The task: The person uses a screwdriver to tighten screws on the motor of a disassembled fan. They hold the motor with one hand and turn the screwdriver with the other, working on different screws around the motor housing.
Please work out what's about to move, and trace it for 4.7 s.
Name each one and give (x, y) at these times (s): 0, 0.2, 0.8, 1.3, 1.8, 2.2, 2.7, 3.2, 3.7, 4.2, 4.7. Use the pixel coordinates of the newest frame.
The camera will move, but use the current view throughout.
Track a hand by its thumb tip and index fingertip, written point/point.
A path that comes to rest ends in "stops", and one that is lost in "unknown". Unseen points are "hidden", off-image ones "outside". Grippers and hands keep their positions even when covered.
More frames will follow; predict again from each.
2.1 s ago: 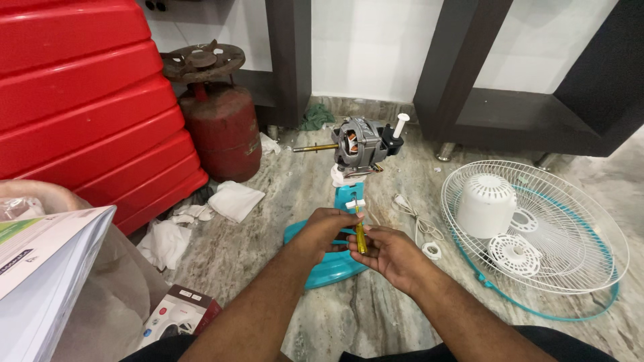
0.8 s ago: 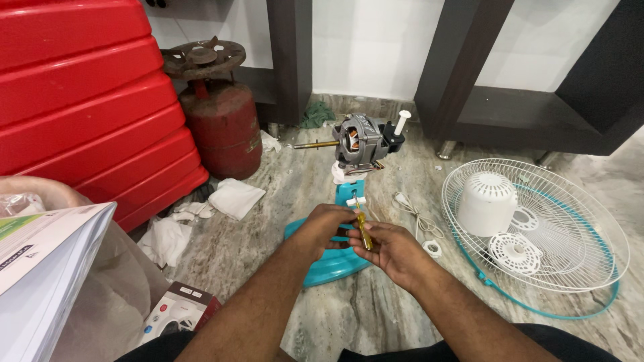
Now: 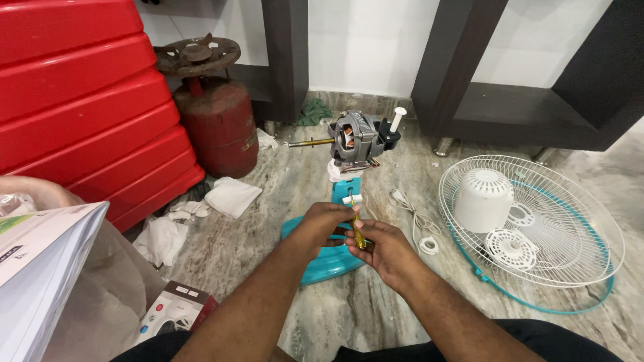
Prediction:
yellow-handled screwdriver: (357, 230) (359, 228) (361, 231) (360, 229) (360, 229) (359, 230) (361, 231) (362, 231) (362, 231) (361, 232) (366, 216)
left hand: (355, 209)/(354, 219) (356, 207)/(353, 218) (358, 207)/(355, 221) (356, 207)/(353, 220) (355, 208)/(358, 216) (361, 209)/(353, 218) (356, 210)/(357, 219) (357, 210)/(355, 219) (356, 212)/(358, 219) (358, 209)/(354, 221) (352, 192)/(341, 173)

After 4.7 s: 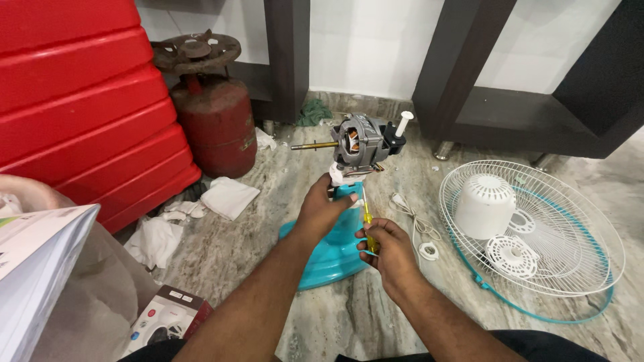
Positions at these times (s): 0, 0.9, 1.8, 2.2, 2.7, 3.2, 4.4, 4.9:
yellow-handled screwdriver: (368, 223) (371, 217) (385, 203) (383, 199) (381, 198) (385, 205) (380, 199) (410, 200)
long metal bolt: (370, 253) (374, 252) hidden hidden hidden hidden (358, 199) (379, 218)
left hand: (354, 198)/(343, 178) (357, 201)/(348, 178) (359, 211)/(349, 178) (357, 216)/(345, 177) (357, 219)/(345, 176) (361, 214)/(345, 177) (361, 215)/(346, 175) (336, 220)/(321, 173)
right hand: (369, 229)/(367, 227) (371, 225)/(371, 224) (367, 210)/(369, 209) (355, 200)/(364, 202) (355, 199)/(362, 202) (368, 208)/(367, 209) (362, 205)/(364, 207) (398, 210)/(397, 214)

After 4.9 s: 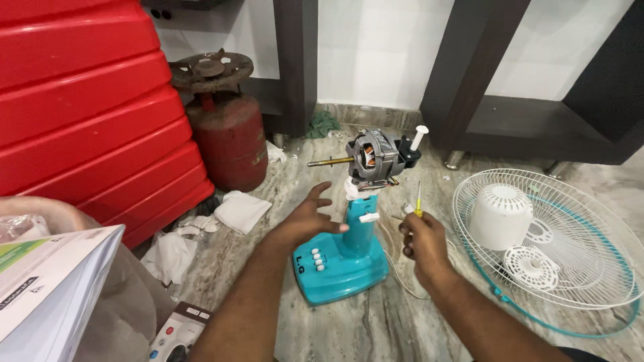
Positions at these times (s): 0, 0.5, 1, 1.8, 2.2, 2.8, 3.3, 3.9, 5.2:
yellow-handled screwdriver: (419, 209) (415, 224) (400, 234) (414, 243) (431, 239) (453, 262) (449, 269) (445, 273) (409, 242)
long metal bolt: (387, 228) (403, 242) (388, 247) hidden hidden hidden hidden hidden (324, 232)
left hand: (344, 231)/(328, 184) (320, 229)/(328, 218) (331, 237)/(334, 231) (328, 238)/(333, 234) (323, 252)/(328, 249) (330, 248)/(326, 246) (382, 281)/(383, 284) (413, 283)/(416, 281) (333, 240)/(335, 232)
right hand: (407, 219)/(406, 223) (410, 238)/(411, 242) (396, 243)/(395, 249) (411, 258)/(413, 256) (433, 254)/(431, 250) (461, 274)/(454, 273) (458, 284)/(450, 281) (449, 288)/(444, 283) (408, 250)/(409, 241)

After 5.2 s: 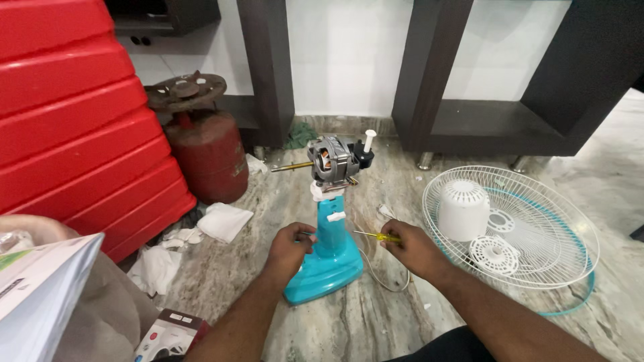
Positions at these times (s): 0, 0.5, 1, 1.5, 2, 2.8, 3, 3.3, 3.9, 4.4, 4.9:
yellow-handled screwdriver: (383, 237) (381, 233) (383, 242) (393, 229) (392, 229) (393, 224) (392, 224) (362, 231) (364, 219) (372, 221) (364, 226)
left hand: (314, 240)/(316, 233) (320, 250)/(320, 218) (318, 249)/(318, 218) (319, 250)/(321, 218) (325, 245)/(326, 214) (338, 258)/(340, 232) (334, 272)/(338, 249) (324, 245)/(316, 220) (324, 229)/(308, 186) (321, 236)/(310, 204) (320, 233)/(311, 204)
right hand: (382, 244)/(384, 237) (382, 239)/(383, 235) (384, 248)/(386, 241) (395, 237)/(397, 231) (390, 237)/(396, 230) (391, 234)/(397, 227) (389, 233)/(395, 225) (361, 240)/(368, 233) (365, 227)/(365, 222) (372, 227)/(374, 222) (366, 234)/(369, 224)

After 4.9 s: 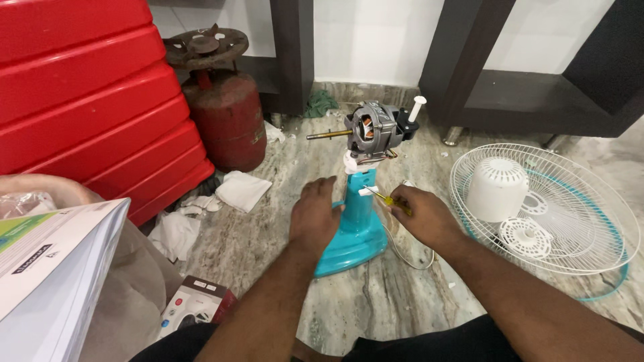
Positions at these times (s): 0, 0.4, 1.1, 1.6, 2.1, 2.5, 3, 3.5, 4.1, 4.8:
yellow-handled screwdriver: (388, 201) (386, 199) (385, 212) (382, 210) (380, 207) (372, 197) (369, 192) stops
left hand: (341, 206)/(333, 176) (359, 195)/(337, 170) (368, 174)/(351, 147) (358, 157)/(362, 159) (346, 155)/(356, 162) (345, 155)/(356, 164) (352, 157)/(359, 168) (365, 172)/(362, 170) (365, 180)/(360, 169) (356, 173)/(358, 167)
right hand: (390, 210)/(393, 200) (389, 207)/(389, 198) (379, 210)/(381, 221) (376, 207)/(378, 217) (379, 198)/(371, 206) (371, 197)/(369, 200) (363, 205)/(372, 192) (376, 189)/(369, 203) (373, 194)/(363, 204) (373, 199)/(373, 209)

